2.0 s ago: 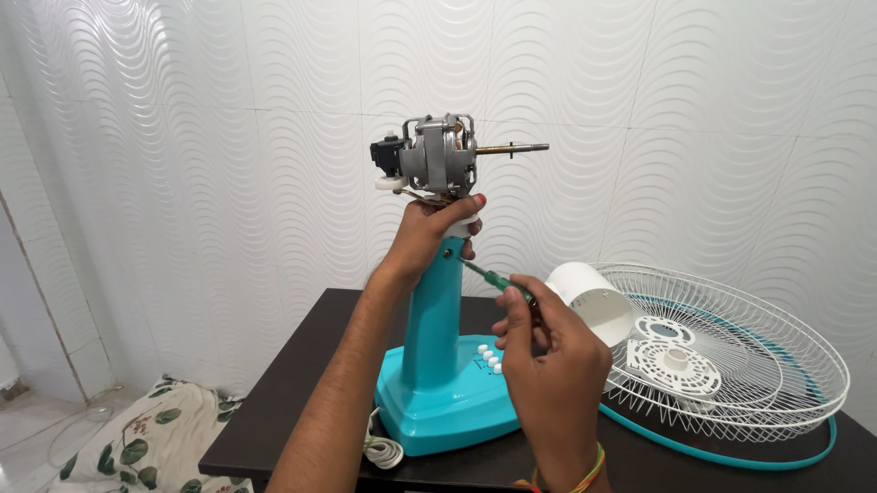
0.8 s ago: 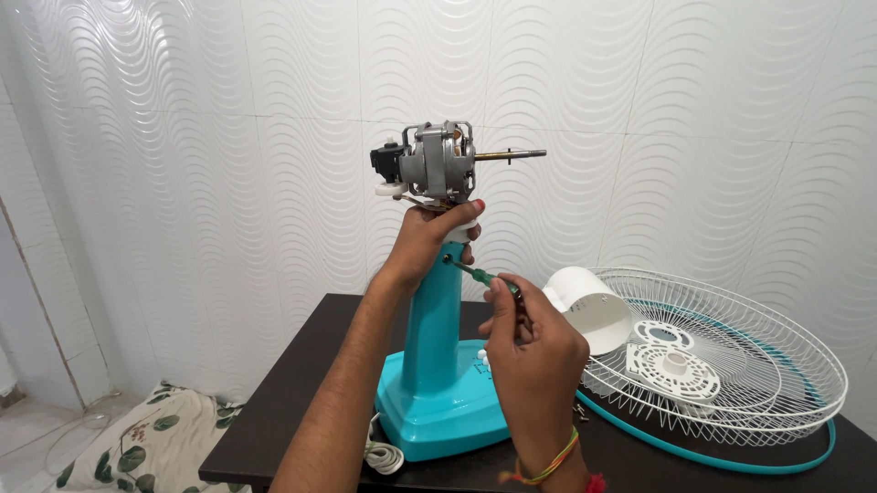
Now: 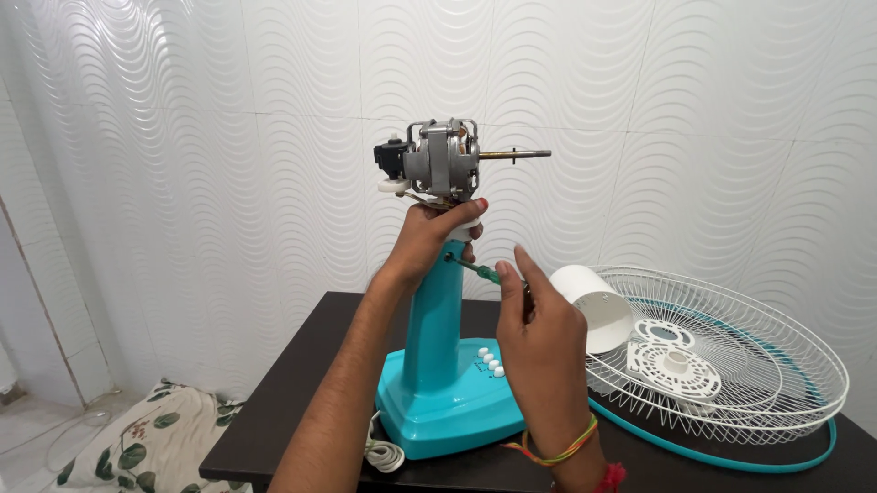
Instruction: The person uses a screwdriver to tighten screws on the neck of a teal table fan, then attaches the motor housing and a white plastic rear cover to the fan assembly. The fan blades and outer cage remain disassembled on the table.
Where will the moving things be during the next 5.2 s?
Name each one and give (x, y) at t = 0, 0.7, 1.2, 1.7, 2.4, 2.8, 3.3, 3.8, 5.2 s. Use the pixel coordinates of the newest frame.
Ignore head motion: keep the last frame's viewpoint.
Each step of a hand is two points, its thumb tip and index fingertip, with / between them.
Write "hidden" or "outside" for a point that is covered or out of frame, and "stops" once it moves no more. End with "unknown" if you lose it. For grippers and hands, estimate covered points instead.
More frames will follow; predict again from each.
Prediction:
green-handled screwdriver: (489, 274) (483, 280) (487, 270) (470, 271) (481, 278) (476, 273) (486, 274) (475, 285) (487, 270)
left hand: (484, 205)/(476, 219) (481, 205)/(476, 220) (478, 206)/(473, 223) (479, 205)/(474, 220) (480, 206)/(474, 220) (479, 207)/(475, 221) (478, 207)/(475, 219) (477, 206)/(475, 222) (463, 200)/(485, 213)
right hand: (501, 264)/(511, 256) (489, 290)/(491, 272) (498, 269)/(517, 292) (477, 268)/(497, 304) (488, 297)/(481, 261) (484, 285)/(463, 255) (485, 274)/(480, 252) (470, 296)/(485, 277) (481, 276)/(481, 248)

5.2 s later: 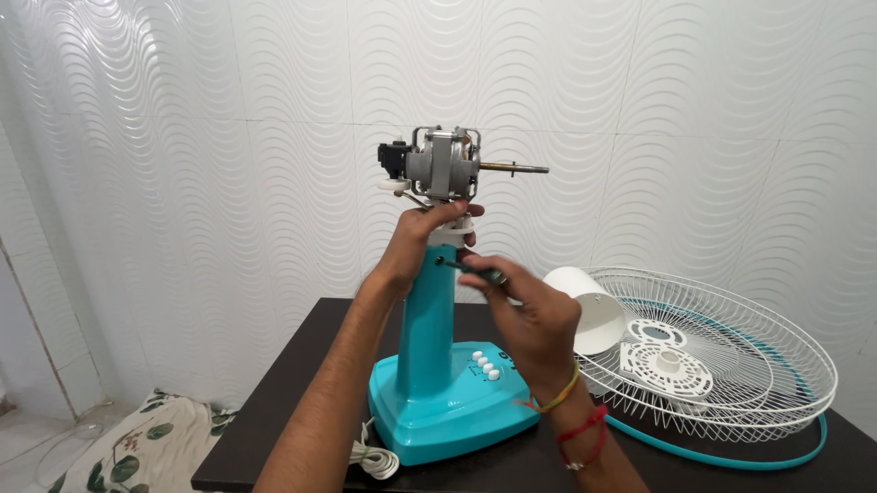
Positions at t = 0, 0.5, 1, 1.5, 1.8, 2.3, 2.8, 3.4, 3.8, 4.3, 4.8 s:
green-handled screwdriver: (481, 273) (471, 285) (475, 290) (478, 288) (476, 289) (483, 285) (468, 293) (474, 269) (481, 277) (484, 298) (478, 294)
left hand: (457, 204)/(479, 216) (451, 211)/(481, 212) (450, 211)/(481, 215) (451, 215)/(479, 217) (453, 216)/(481, 219) (444, 211)/(476, 209) (450, 212)/(479, 212) (442, 207)/(479, 212) (435, 213)/(477, 211) (436, 211)/(478, 212) (448, 223)/(474, 218)
right hand: (475, 278)/(475, 251) (456, 291)/(473, 274) (460, 294)/(480, 286) (460, 294)/(472, 272) (485, 300)/(470, 272) (485, 288)/(481, 265) (462, 300)/(463, 278) (482, 281)/(460, 250) (480, 280)/(476, 262) (474, 300)/(487, 288) (468, 302)/(484, 284)

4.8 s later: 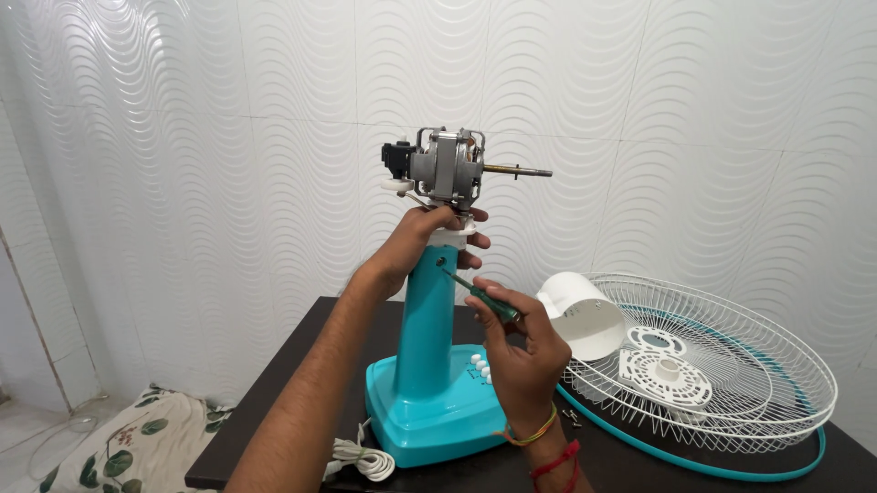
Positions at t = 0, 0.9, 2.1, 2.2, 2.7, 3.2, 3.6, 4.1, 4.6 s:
green-handled screwdriver: (484, 296) (542, 327) (530, 358) (555, 328) (560, 270) (573, 252) (553, 299) (555, 416) (546, 416)
left hand: (455, 225)/(480, 220) (444, 262)/(429, 262) (463, 303)/(420, 277) stops
right hand: (474, 304)/(490, 286) (533, 334)/(513, 336) (512, 339)/(501, 341) (551, 320)/(538, 308) (575, 232)/(526, 233) (574, 208)/(523, 226) (556, 309)/(539, 309) (549, 419)/(555, 400) (541, 426)/(546, 405)

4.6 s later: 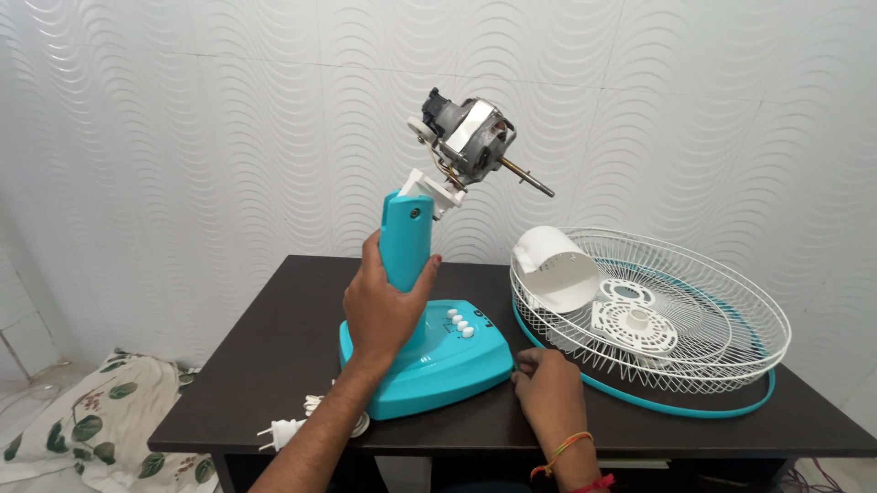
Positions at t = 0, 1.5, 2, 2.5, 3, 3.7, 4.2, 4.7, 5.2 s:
teal table fan body with motor: (404, 271) (396, 265) (383, 263) (382, 259) (382, 252) (387, 238) (399, 239) stops
left hand: (436, 259)/(388, 231) (426, 252)/(393, 246) (413, 251)/(395, 249) (409, 255)/(395, 250) (423, 237)/(360, 208) (415, 238)/(383, 216) (423, 247)/(403, 205) (414, 249)/(406, 211) (414, 253)/(407, 219)
right hand: (516, 377)/(521, 357) (435, 401)/(439, 348) (432, 391)/(420, 349) (411, 403)/(404, 357) (521, 194)/(485, 202) (461, 170)/(454, 160) (448, 135)/(445, 134) (393, 122)/(443, 140) (408, 158)/(463, 111)

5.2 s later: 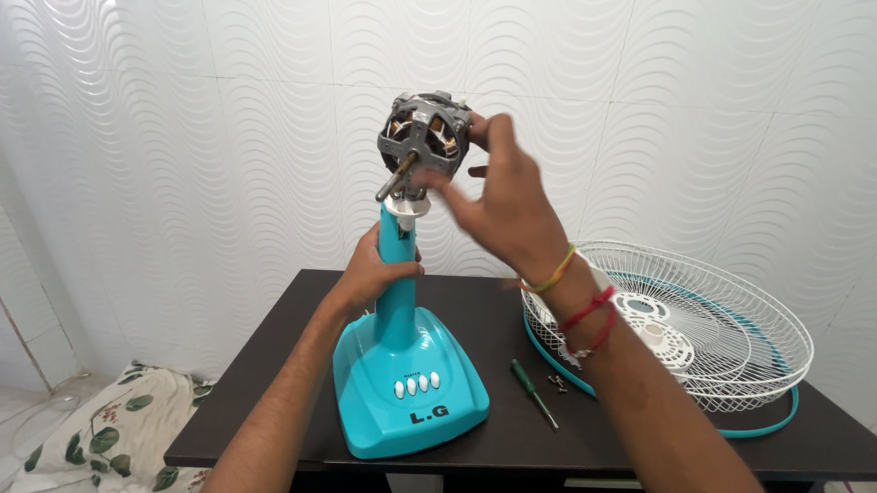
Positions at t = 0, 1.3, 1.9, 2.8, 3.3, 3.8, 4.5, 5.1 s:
teal table fan body with motor: (397, 260) (405, 247) (425, 283) (422, 275) (416, 268) stops
white perforated round cover: (665, 344) (665, 344) (665, 344) (665, 344) (646, 334) (637, 330) (684, 304) hidden
left hand: (420, 271)/(413, 236) (428, 248)/(412, 239) (442, 269)/(458, 239) (439, 183)/(447, 178) (423, 172)/(437, 169) (415, 168)/(428, 166) stops
right hand: (412, 177)/(468, 128) (411, 157)/(432, 77) (405, 145)/(466, 80) (403, 147)/(452, 76) (529, 171)/(542, 129) (637, 364)/(629, 307) (675, 339)/(687, 291) (627, 329)/(638, 316)

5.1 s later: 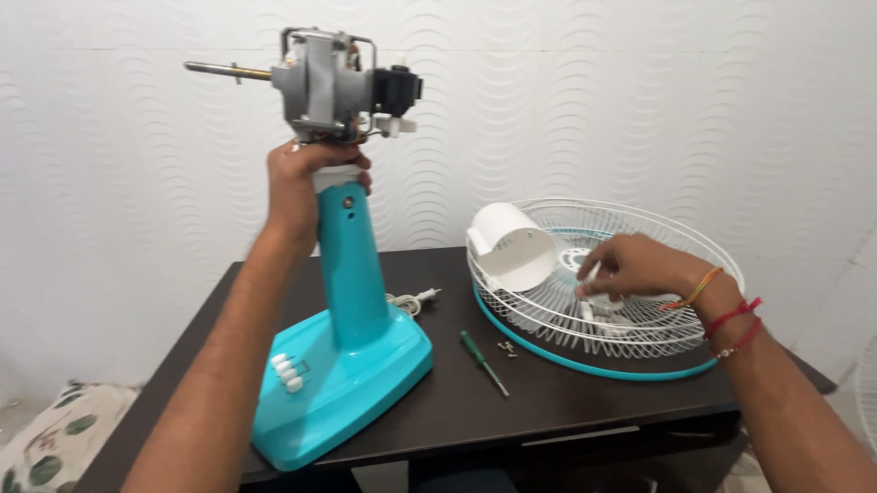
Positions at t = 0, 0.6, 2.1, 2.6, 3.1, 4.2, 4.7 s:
teal table fan body with motor: (349, 257) (350, 260) (355, 276) (353, 281) (353, 276) stops
white knob screw: hidden (576, 286) (376, 238) (357, 227) (368, 228) (484, 341) (484, 343)
left hand: (343, 146)/(356, 146) (345, 146)/(371, 147) (342, 167)/(359, 176) (342, 164)/(362, 170) (344, 161)/(365, 170) (341, 162)/(357, 172) (343, 162)/(356, 170)
right hand: (578, 295)/(588, 281) (575, 294)/(571, 280) (374, 260)/(382, 220) (349, 246)/(358, 211) (370, 245)/(371, 212) (494, 354)/(486, 348) (472, 361)/(487, 357)

